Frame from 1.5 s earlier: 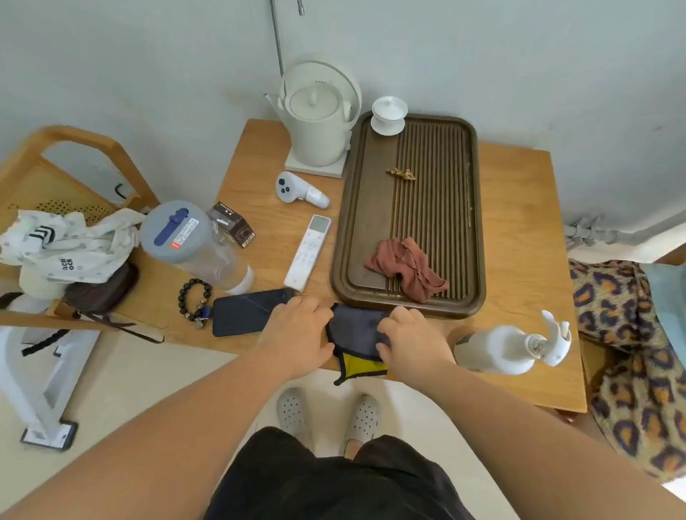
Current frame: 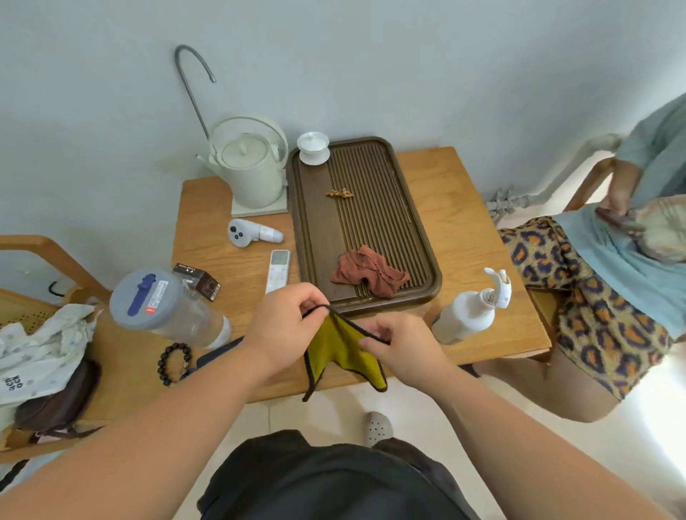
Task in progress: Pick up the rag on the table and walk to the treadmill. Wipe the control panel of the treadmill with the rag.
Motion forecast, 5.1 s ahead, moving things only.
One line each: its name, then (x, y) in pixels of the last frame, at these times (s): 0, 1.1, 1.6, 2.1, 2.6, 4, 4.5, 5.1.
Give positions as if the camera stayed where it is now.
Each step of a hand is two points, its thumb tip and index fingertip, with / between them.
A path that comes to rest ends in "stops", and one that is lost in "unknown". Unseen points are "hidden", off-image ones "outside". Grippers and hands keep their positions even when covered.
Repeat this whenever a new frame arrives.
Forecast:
yellow and grey rag with black trim: (341, 347) outside outside hidden hidden hidden hidden hidden
left hand: (323, 308)/(328, 309) outside outside unknown
right hand: (363, 341)/(360, 343) outside outside unknown

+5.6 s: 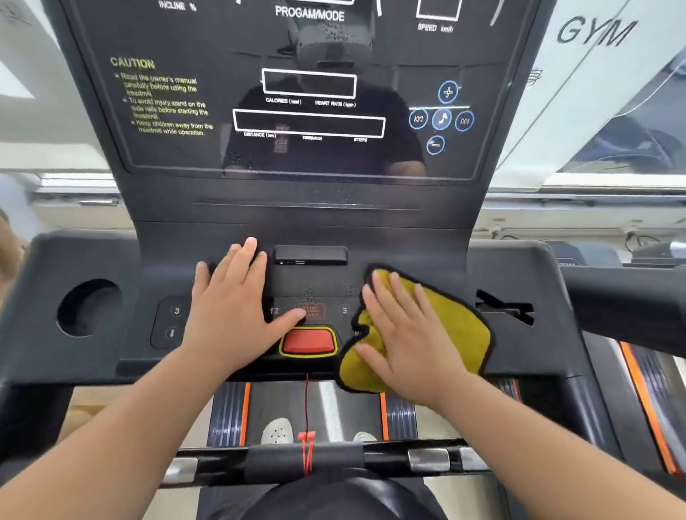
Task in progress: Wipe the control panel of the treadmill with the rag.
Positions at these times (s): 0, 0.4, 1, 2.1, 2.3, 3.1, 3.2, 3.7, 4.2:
yellow and grey rag with black trim: (416, 335) (437, 325) (433, 326) (427, 330) (416, 330) (415, 348) (436, 346) (411, 359) (397, 367)
left hand: (302, 310)/(257, 259) (313, 315)/(261, 252) (321, 318)/(262, 253) (326, 320)/(262, 256) (326, 319)/(261, 256) (331, 319)/(262, 256) (333, 318)/(263, 256) (338, 312)/(265, 250) (318, 314)/(262, 254)
right hand: (355, 343)/(370, 288) (381, 311)/(415, 240) (386, 315)/(395, 252) (388, 354)/(380, 299) (363, 315)/(388, 258) (369, 384)/(378, 322) (398, 359)/(416, 301) (374, 409)/(379, 340) (350, 409)/(360, 338)

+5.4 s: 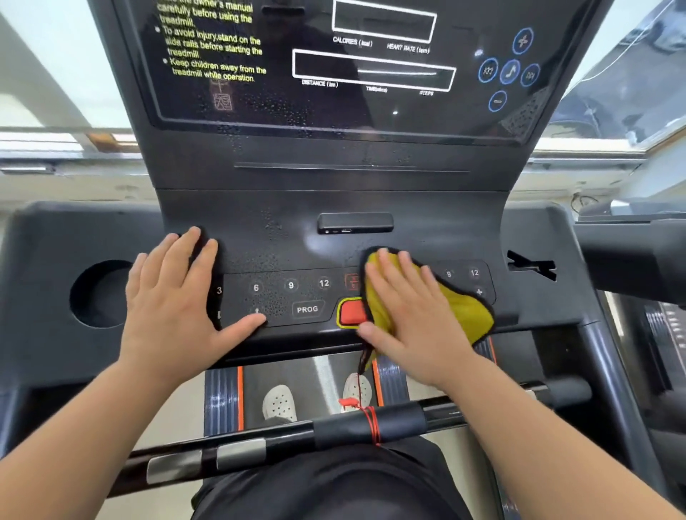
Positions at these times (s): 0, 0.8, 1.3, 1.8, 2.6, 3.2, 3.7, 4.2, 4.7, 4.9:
yellow and grey rag with black trim: (420, 307) (418, 304) (365, 314) (310, 308) (302, 318) (280, 315) (262, 301) (273, 296) (296, 304) (254, 303)
left hand: (260, 315)/(207, 249) (231, 293)/(195, 246) (204, 277)/(196, 244) (155, 291)/(155, 258) (159, 277)/(136, 243) (137, 268)/(136, 242) (124, 261)/(134, 243) (116, 260)/(134, 243) stops
right hand: (363, 322)/(372, 261) (403, 287)/(417, 243) (315, 311)/(319, 260) (222, 351)/(226, 289) (228, 370)/(231, 303) (202, 370)/(197, 295) (179, 350)/(176, 268) (189, 302)/(202, 234) (240, 314)/(246, 253) (169, 340)/(169, 259)

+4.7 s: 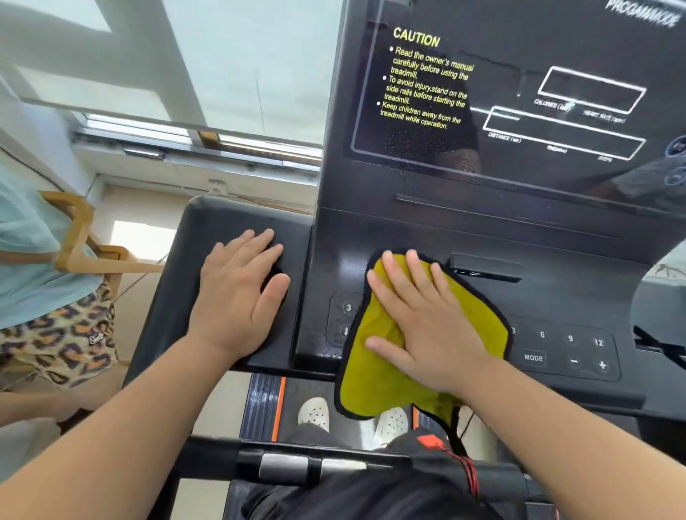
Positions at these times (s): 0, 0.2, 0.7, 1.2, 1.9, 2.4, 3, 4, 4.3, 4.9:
yellow and grey rag with black trim: (418, 338) (380, 329) (406, 334) (416, 344) (384, 343) (351, 356) (378, 332) (348, 239) (368, 251) (404, 177)
left hand: (281, 267)/(277, 249) (282, 266)/(276, 248) (276, 263)/(277, 246) (280, 264)/(275, 248) (277, 265)/(276, 250) (273, 256)/(277, 246) (294, 223)/(308, 205) (279, 129)/(303, 115) (311, 76)/(334, 71) outside
right hand: (365, 336)/(372, 276) (302, 347)/(309, 270) (362, 332)/(344, 266) (362, 377)/(338, 310) (306, 357)/(319, 290) (291, 380)/(300, 305) (337, 356)/(327, 286) (301, 218)/(319, 133) (356, 231)/(408, 164) (343, 165)/(354, 80)

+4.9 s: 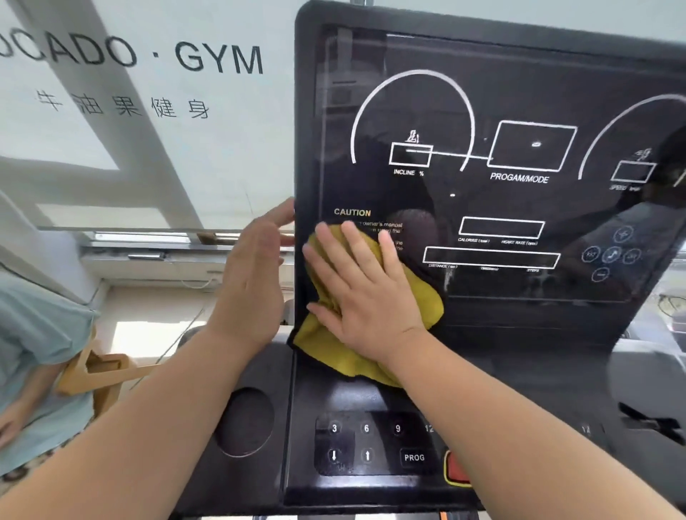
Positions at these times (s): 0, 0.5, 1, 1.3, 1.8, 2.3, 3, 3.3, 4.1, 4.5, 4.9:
yellow and grey rag with black trim: (364, 307) (406, 209) (389, 302) (398, 208) (411, 238) (381, 302) (379, 279) (407, 141) (381, 170) (391, 270) (441, 215)
left hand: (261, 219)/(293, 195) (263, 226)/(301, 196) (268, 230)/(299, 200) (264, 231)/(298, 198) (264, 225)/(298, 198) (263, 229)/(297, 199) (268, 232)/(292, 198) (265, 230)/(294, 197) (254, 226)/(296, 196) (300, 235)/(291, 199) (364, 263)/(288, 211)
right hand: (312, 299)/(310, 239) (355, 168)/(436, 86) (340, 297)/(330, 235) (340, 192)/(360, 99) (354, 226)/(347, 143) (340, 309)/(315, 252) (333, 292)/(312, 228) (344, 124)/outside (314, 164)/(335, 50) (343, 279)/(320, 210) (387, 201)/(405, 106)

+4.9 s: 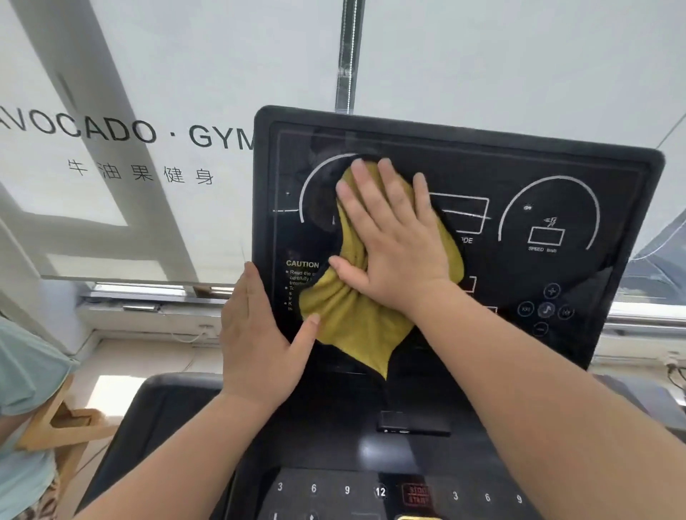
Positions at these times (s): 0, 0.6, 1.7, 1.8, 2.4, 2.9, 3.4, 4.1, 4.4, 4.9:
yellow and grey rag with black trim: (381, 268) (439, 267) (436, 346) (443, 351) (422, 296) (495, 267) (480, 313) (436, 349) (495, 298) (476, 366)
left hand: (313, 310)/(247, 261) (350, 328)/(325, 248) (348, 316)/(324, 251) (348, 315)/(324, 251) (346, 302)/(325, 251) (340, 311)/(325, 251) (346, 299)/(326, 251) (348, 295)/(325, 249) (349, 298)/(326, 249) (416, 339)/(409, 282)
right hand: (334, 255)/(346, 179) (389, 255)/(386, 179) (389, 348)/(384, 289) (399, 352)/(396, 294) (372, 292)/(385, 224) (474, 226)/(518, 175) (447, 291)/(469, 230) (392, 345)/(403, 284) (464, 256)/(530, 210) (442, 351)/(454, 301)

